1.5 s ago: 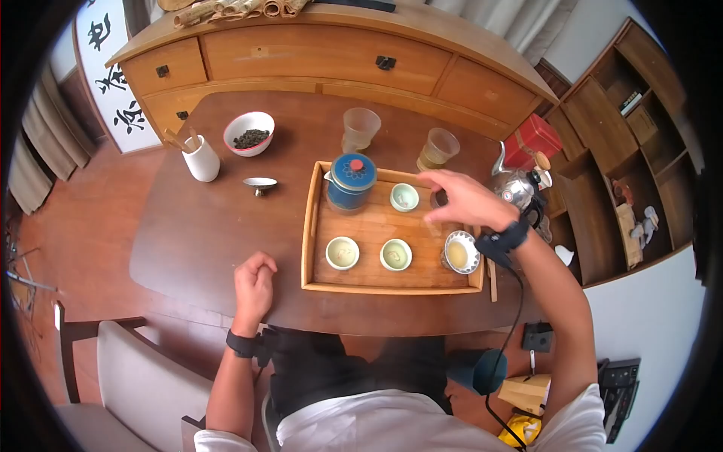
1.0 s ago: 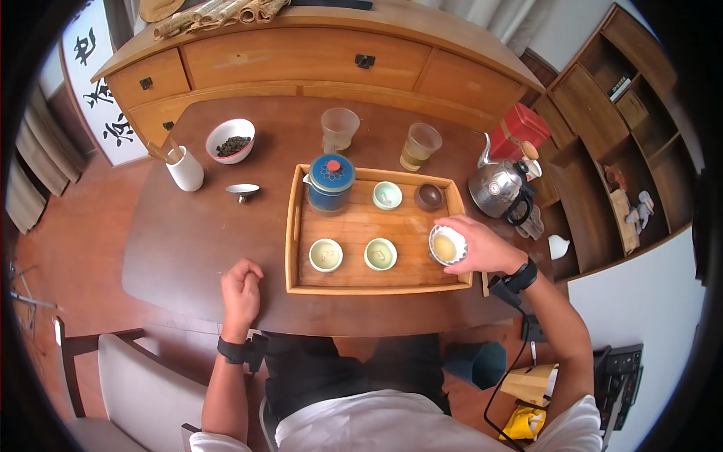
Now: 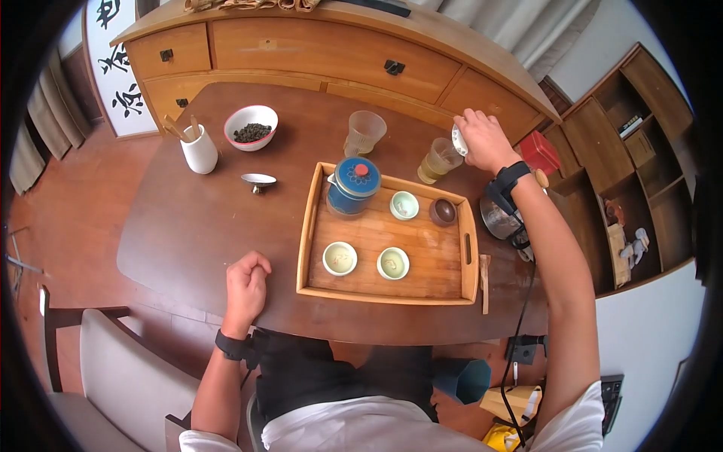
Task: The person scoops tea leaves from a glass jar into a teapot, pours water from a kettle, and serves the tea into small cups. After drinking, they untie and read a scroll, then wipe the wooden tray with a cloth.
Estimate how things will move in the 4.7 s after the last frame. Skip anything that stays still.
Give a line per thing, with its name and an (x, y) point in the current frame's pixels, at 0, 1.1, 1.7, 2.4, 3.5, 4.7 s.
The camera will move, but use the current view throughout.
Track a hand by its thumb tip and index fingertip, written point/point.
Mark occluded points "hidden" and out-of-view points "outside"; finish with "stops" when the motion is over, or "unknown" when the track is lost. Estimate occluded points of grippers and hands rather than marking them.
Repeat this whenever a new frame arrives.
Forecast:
white patterned tea bowl: (459, 140) (233, 199) (187, 239) stops
small pale green teacup: (393, 264) (393, 264) (393, 264) (394, 263) (468, 146) (254, 217)
right hand: (472, 148)/(462, 126) (240, 229)/(221, 168) (194, 265)/(178, 211) (396, 286)/(395, 245) (470, 161)/(475, 141) (270, 235)/(254, 196)

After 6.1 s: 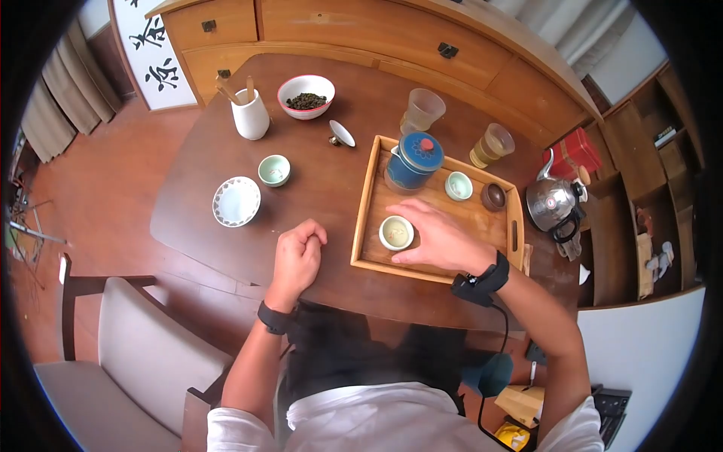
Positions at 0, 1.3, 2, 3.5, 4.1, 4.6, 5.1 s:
small pale green teacup: (396, 233) (521, 134) (516, 128) (317, 196) stops
small pale green teacup: (459, 186) (459, 186) (459, 186) (459, 186) (459, 186) (459, 186) (465, 155)
blue teapot with red knob: (413, 162) (413, 162) (413, 162) (404, 136) (367, 98) stops
right hand: (397, 255)/(394, 210) (523, 147)/(523, 123) (524, 137)/(519, 115) (407, 150)/(399, 106) (364, 102)/(361, 73) (445, 136)/(441, 112) (470, 167)/(461, 142)

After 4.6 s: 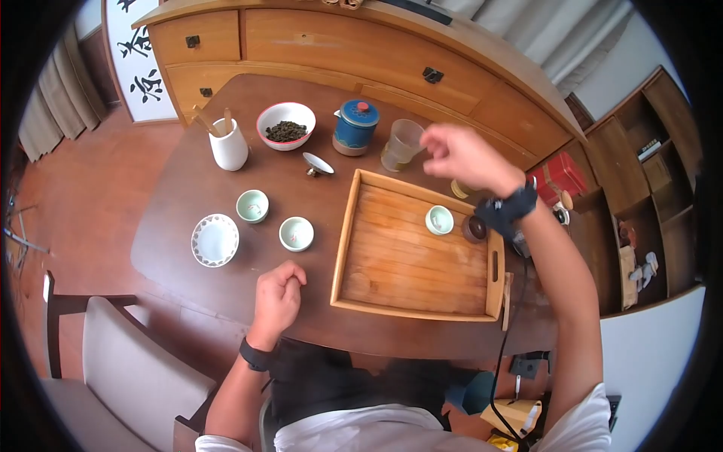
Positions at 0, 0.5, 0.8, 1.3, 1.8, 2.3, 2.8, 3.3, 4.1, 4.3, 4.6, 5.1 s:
small pale green teacup: (439, 220) (447, 189) (429, 162) stops
small dark brown teacup: (474, 228) (474, 228) (474, 228) (474, 228) (498, 219) (492, 193) stops
clear plastic cup: (461, 188) (461, 188) (461, 188) (461, 188) (461, 188) (461, 188) (461, 188) (461, 188) (500, 181) (529, 191) (574, 211) (583, 223)
steel gooseneck kettle: (541, 227) (541, 227) (541, 227) (541, 227) (541, 227) (541, 227) (541, 227) (547, 236) (555, 239) (554, 239) (556, 241) (562, 247)
left hand: (290, 278)/(300, 281) (290, 278)/(300, 281) (290, 280)/(301, 281) (289, 278)/(298, 282) (289, 279)/(297, 283) (288, 279)/(298, 282) (307, 282)/(317, 289) (481, 195)/(479, 181) (488, 189)/(473, 155) (510, 200)/(500, 159) (546, 219)/(547, 177) (554, 221)/(564, 192)
right hand: (428, 174)/(424, 147) (452, 203)/(444, 176) (439, 174)/(424, 150) (468, 219)/(458, 187) (496, 236)/(494, 207) (490, 204)/(494, 183) (577, 237)/(579, 229) (567, 242)/(559, 233) (567, 250)/(561, 238) stops

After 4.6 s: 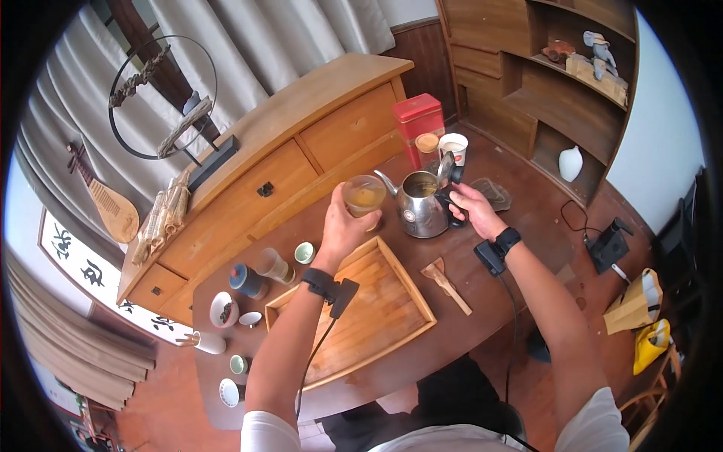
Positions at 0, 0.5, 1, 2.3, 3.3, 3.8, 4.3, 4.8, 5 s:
clear plastic cup: (364, 197) (401, 176) (400, 169) (325, 232) stops
gray-brown cloth: (491, 194) (491, 194) (491, 194) (491, 194) (495, 231) (388, 289) (456, 281) (644, 243) (668, 267)
wooden tray with handles: (349, 313) (349, 313) (349, 313) (349, 313) (355, 312) (345, 339) (362, 334) (588, 322) (617, 331)
left hand: (378, 213)/(348, 183) (401, 196)/(384, 163) (390, 187)/(395, 154) (330, 240)/(300, 221) (286, 364)/(280, 368) (281, 400)/(271, 365) (281, 414)/(272, 369) (525, 392)/(547, 342) (572, 378)/(600, 335)
right hand: (452, 192)/(441, 184) (453, 191)/(440, 188) (452, 193)/(440, 187) (443, 190)/(437, 186) (517, 225)/(507, 209) (418, 280)/(407, 272) (486, 266)/(473, 249) (653, 267)/(650, 257) (669, 291)/(667, 283)

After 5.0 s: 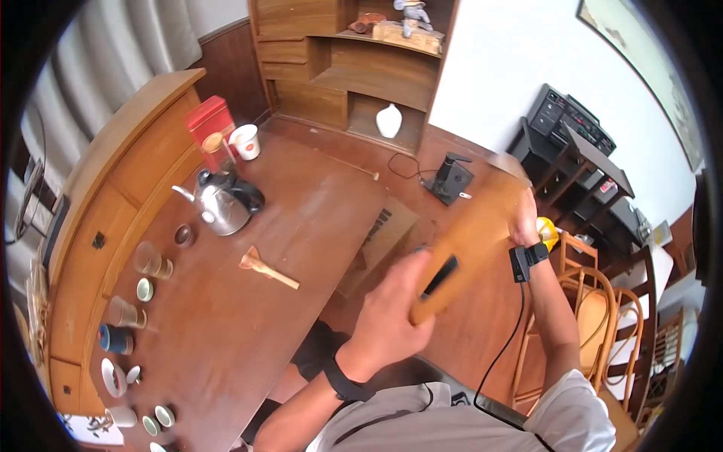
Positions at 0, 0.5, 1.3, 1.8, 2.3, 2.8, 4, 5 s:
gray-brown cloth: (507, 166) (420, 195) (338, 269) (305, 282) (377, 228) (327, 193) (391, 223) (203, 284)
wooden tray with handles: (469, 242) (390, 242) (358, 237) (345, 237) (306, 244) (315, 253) (341, 253) (129, 408)
left hand: (418, 303)/(417, 249) (367, 303)/(338, 252) (322, 308)/(283, 256) (308, 310)/(265, 264) (279, 323)/(229, 278) (297, 338)/(243, 292) (294, 359)/(243, 308) outside
right hand: (520, 186)/(514, 180) (420, 206)/(423, 183) (360, 287)/(345, 265) (324, 317)/(311, 293) (387, 245)/(384, 225) (325, 193)/(325, 168) (399, 234)/(392, 215) (205, 283)/(197, 267)

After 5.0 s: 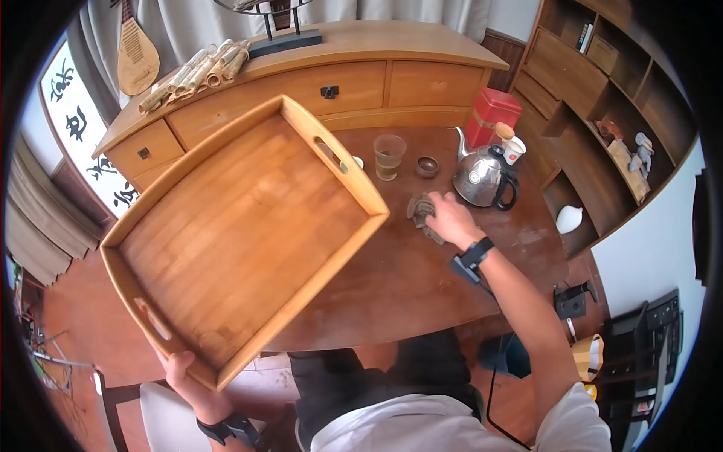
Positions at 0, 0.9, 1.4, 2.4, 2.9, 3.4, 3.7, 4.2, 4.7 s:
gray-brown cloth: (425, 216) (391, 264) (366, 296) (411, 279) (432, 270) (411, 191) (375, 195) (356, 228) (331, 271)
wooden tray with handles: (243, 235) (231, 237) (253, 237) (265, 230) (271, 224) (249, 225) (231, 229) (222, 237) (228, 237)
left hand: (185, 354)/(152, 304) (162, 361)/(138, 313) (168, 362)/(144, 305) (177, 345)/(158, 295) (182, 335)/(167, 293) (167, 344)/(150, 300) (161, 348)/(143, 305) (157, 353)/(139, 313) (163, 347)/(145, 306)
right hand: (432, 218)/(434, 201) (294, 270)/(289, 261) (370, 279)/(355, 267) (416, 224)/(408, 205) (435, 275)/(428, 261) (419, 200)/(421, 187) (381, 201)/(380, 185) (314, 251)/(298, 240) (382, 160)/(382, 125)

